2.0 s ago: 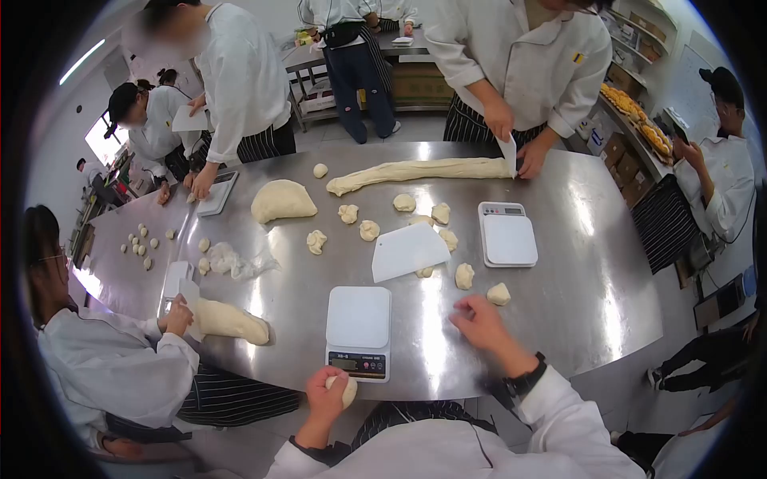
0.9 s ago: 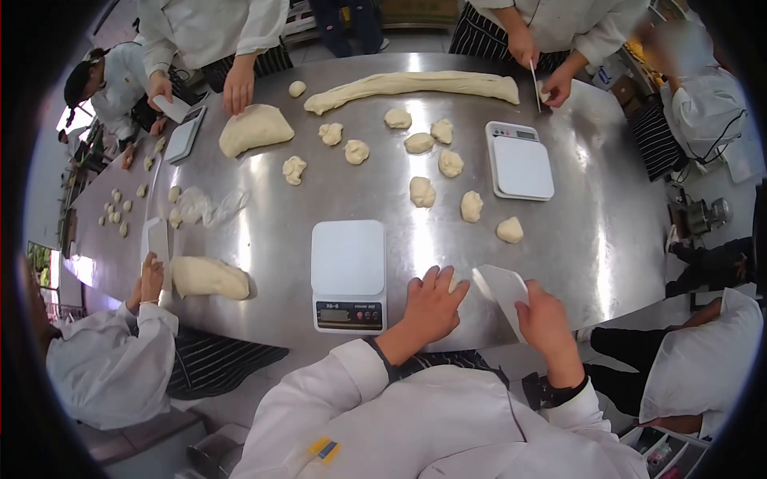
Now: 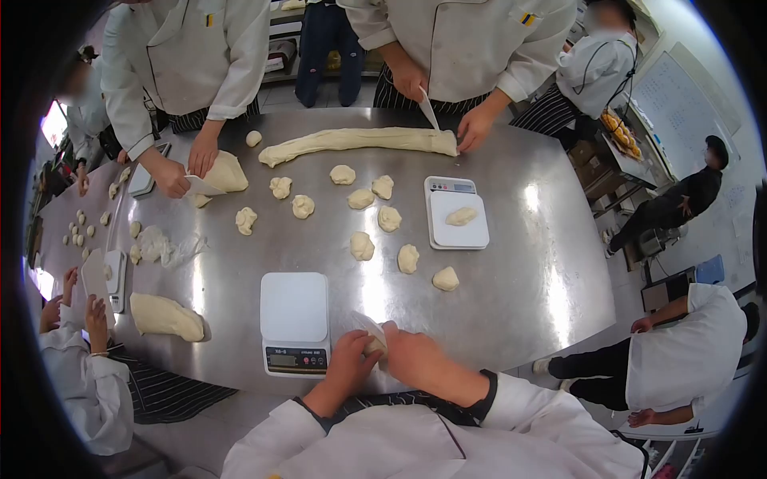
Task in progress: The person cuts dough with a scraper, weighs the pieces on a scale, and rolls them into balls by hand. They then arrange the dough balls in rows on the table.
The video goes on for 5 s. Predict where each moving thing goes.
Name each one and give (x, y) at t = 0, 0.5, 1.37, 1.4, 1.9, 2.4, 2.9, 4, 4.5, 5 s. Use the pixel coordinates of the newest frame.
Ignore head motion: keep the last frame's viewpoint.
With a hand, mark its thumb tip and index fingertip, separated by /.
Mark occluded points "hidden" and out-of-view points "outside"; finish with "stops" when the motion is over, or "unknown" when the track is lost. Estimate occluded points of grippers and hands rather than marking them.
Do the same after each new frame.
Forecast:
white plastic dough scraper: (370, 329) (344, 290) (385, 328) (384, 328) (388, 322) (404, 310) (403, 310) (392, 324) (394, 312) (397, 307)
rounded dough piece: (376, 346) (356, 356) (315, 374) (310, 372) (238, 352) (145, 353) (249, 357) (272, 332) (243, 349) (245, 355)
left hand: (379, 355)/(370, 341) (388, 355)/(385, 334) (311, 394)/(311, 384) (307, 395)/(307, 385) (214, 366)/(214, 349) (90, 310)/(91, 306) (230, 370)/(229, 360) (250, 334)/(254, 323) (219, 344)/(222, 339) (219, 355)/(224, 350)
right hand: (391, 355)/(392, 337) (358, 318)/(359, 305) (398, 331)/(397, 312) (397, 330)/(396, 311) (400, 331)/(412, 294) (417, 332)/(433, 315) (413, 329)/(430, 305) (404, 328)/(404, 304) (401, 332)/(427, 302) (411, 336)/(432, 306)

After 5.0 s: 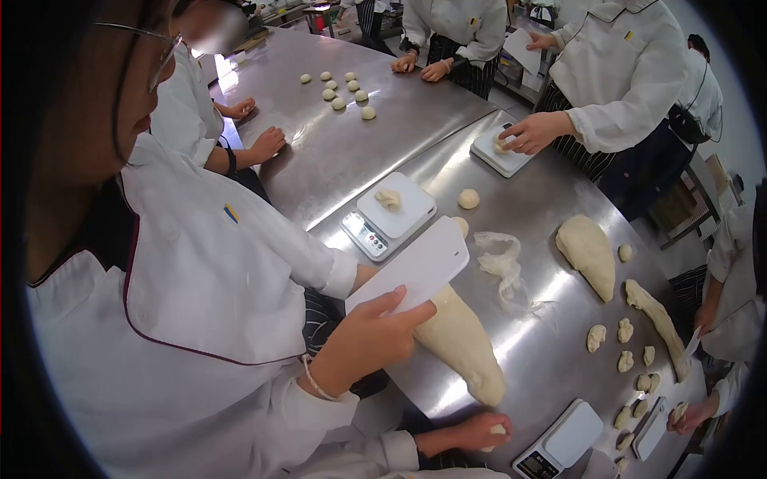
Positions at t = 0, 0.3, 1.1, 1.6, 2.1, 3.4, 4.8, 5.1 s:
white plastic dough scraper: (599, 466) (598, 467) (596, 475) outside outside outside outside outside
rounded dough piece: (496, 432) (497, 435) (568, 440) (568, 440) (569, 440) (586, 475) (590, 465) (584, 471)
left hand: (507, 440)/(508, 434) (510, 443)/(508, 438) (578, 446)/(581, 429) (556, 451)/(563, 436) (563, 449)/(580, 431) outside/(595, 469) (583, 472)/(601, 463) outside/(579, 477)
right hand: outside/(611, 477) outside/(613, 475) outside/(608, 477) outside outside outside/(612, 477) outside outside

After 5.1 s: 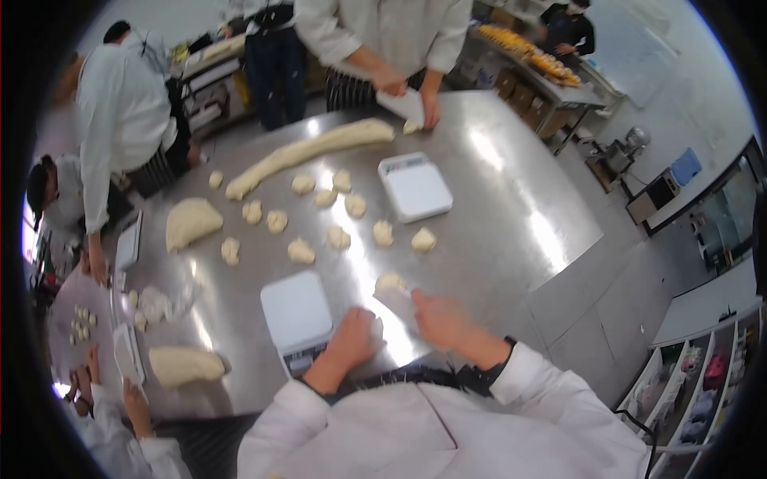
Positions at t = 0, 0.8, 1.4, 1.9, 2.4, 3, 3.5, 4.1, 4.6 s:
white plastic dough scraper: (398, 308) (365, 290) (377, 293) (347, 287) (413, 289) (471, 288) (471, 291) (391, 292) (396, 307)
rounded dough piece: (329, 321) (367, 327) (288, 319) stops
left hand: (382, 341)/(373, 315) (371, 336)/(364, 322) (280, 335)/(265, 317) (298, 334)/(284, 311) unknown
right hand: (418, 313)/(419, 301) (380, 292)/(379, 274) (392, 293)/(392, 278) (359, 301)/(360, 294) unknown

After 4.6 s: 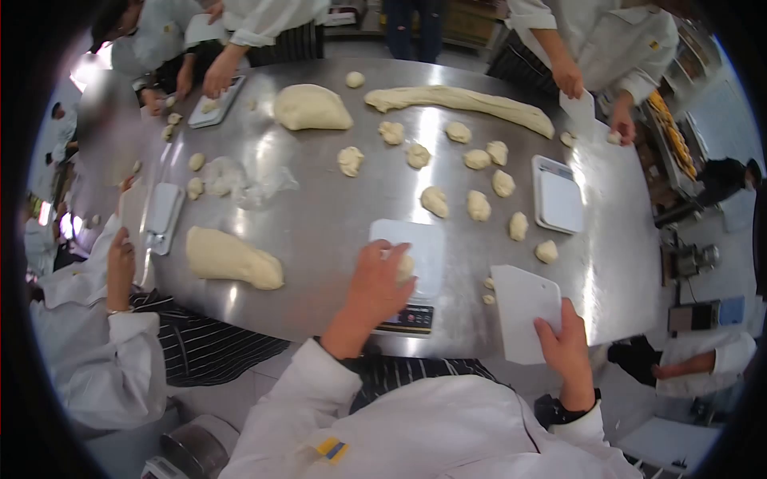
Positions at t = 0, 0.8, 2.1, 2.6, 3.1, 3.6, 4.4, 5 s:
white plastic dough scraper: (526, 311) (497, 314) (567, 295) (584, 281) (547, 299) (488, 252) (511, 282) (509, 288)
rounded dough piece: (404, 266) (344, 290) (330, 226) stops
irregular dough piece: (489, 283) (489, 283) (489, 283) (489, 283) (487, 291) (461, 280) (405, 256) (405, 256)
left hand: (408, 279)/(405, 248) (331, 276)/(338, 270) (495, 291)/(488, 281) (518, 291)/(510, 269) (490, 300)/(489, 286) (495, 298)/(496, 280) (371, 241)/(366, 234) (396, 262)/(388, 249)
right hand: (542, 321)/(550, 306) (507, 314)/(516, 296) (577, 301)/(581, 290) (586, 304)/(588, 288) (560, 308)/(568, 296) (491, 280)/(498, 273) (523, 280)/(534, 267) (525, 285)/(534, 271)

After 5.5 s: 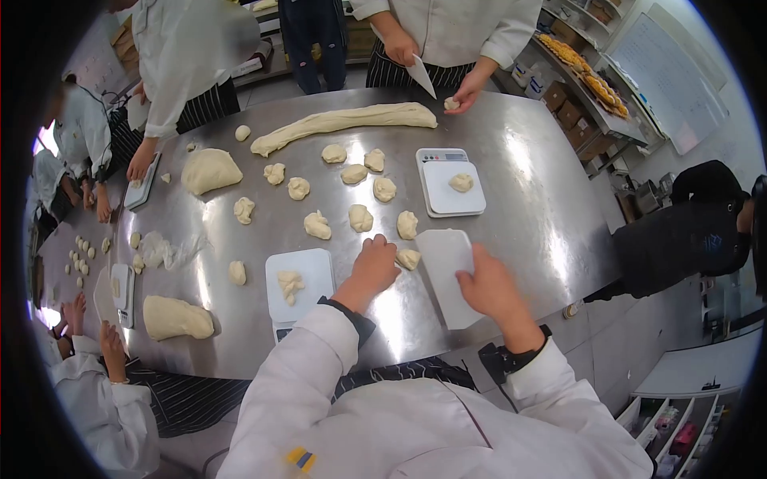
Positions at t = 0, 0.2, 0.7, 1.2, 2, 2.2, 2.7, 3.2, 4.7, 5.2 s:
white plastic dough scraper: (449, 275) (425, 269) (405, 254) (409, 267) (393, 276) (393, 274) (388, 297) (363, 273) (379, 276) (386, 298)
tiny dough scrap: hidden hidden (388, 269) (306, 300) (306, 302) (314, 296) (381, 308) hidden hidden (379, 312)
left hand: (396, 269)/(392, 254) (396, 277)/(389, 271) (385, 275)/(382, 266) (256, 296)/(250, 277) (300, 307)/(294, 292) (315, 305)/(309, 296) (382, 314)/(375, 308) (379, 314)/(377, 304) (318, 305)/(315, 296) (381, 324)/(371, 313)
right hand: (462, 272)/(473, 256) (437, 274)/(444, 256) (421, 253)/(425, 237) (422, 260)/(428, 245) (405, 272)/(406, 255) (406, 272)/(408, 256) (405, 300)/(410, 282) (383, 285)/(384, 271) (392, 274)/(399, 256) (402, 302)/(407, 286)

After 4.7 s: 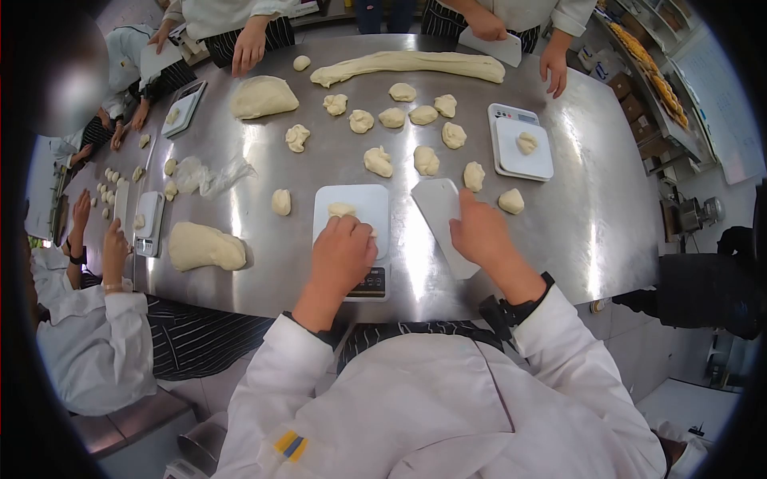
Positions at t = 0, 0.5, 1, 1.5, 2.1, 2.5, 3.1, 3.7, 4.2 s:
white plastic dough scraper: (442, 223) (447, 248) (440, 225) (450, 228) (445, 228) (445, 226) (436, 249) (443, 223) (443, 225)
tiny dough scrap: hidden (431, 263) (424, 262) (358, 236) (358, 236) (361, 236) (374, 236) (391, 237) (357, 238)
left hand: (370, 245)/(369, 235) (432, 276)/(423, 263) (421, 269)/(418, 255) (324, 231)/(316, 214) (345, 238)/(339, 226) (365, 242)/(356, 234) (429, 273)/(417, 271) (396, 246)/(391, 236) (323, 242)/(313, 224)
right hand: (457, 223)/(468, 206) (464, 255)/(472, 238) (453, 226)/(462, 210) (462, 225)/(473, 212) (456, 225)/(471, 206) (459, 225)/(471, 209) (451, 258)/(460, 240) (458, 221)/(468, 207) (457, 220)/(467, 208)

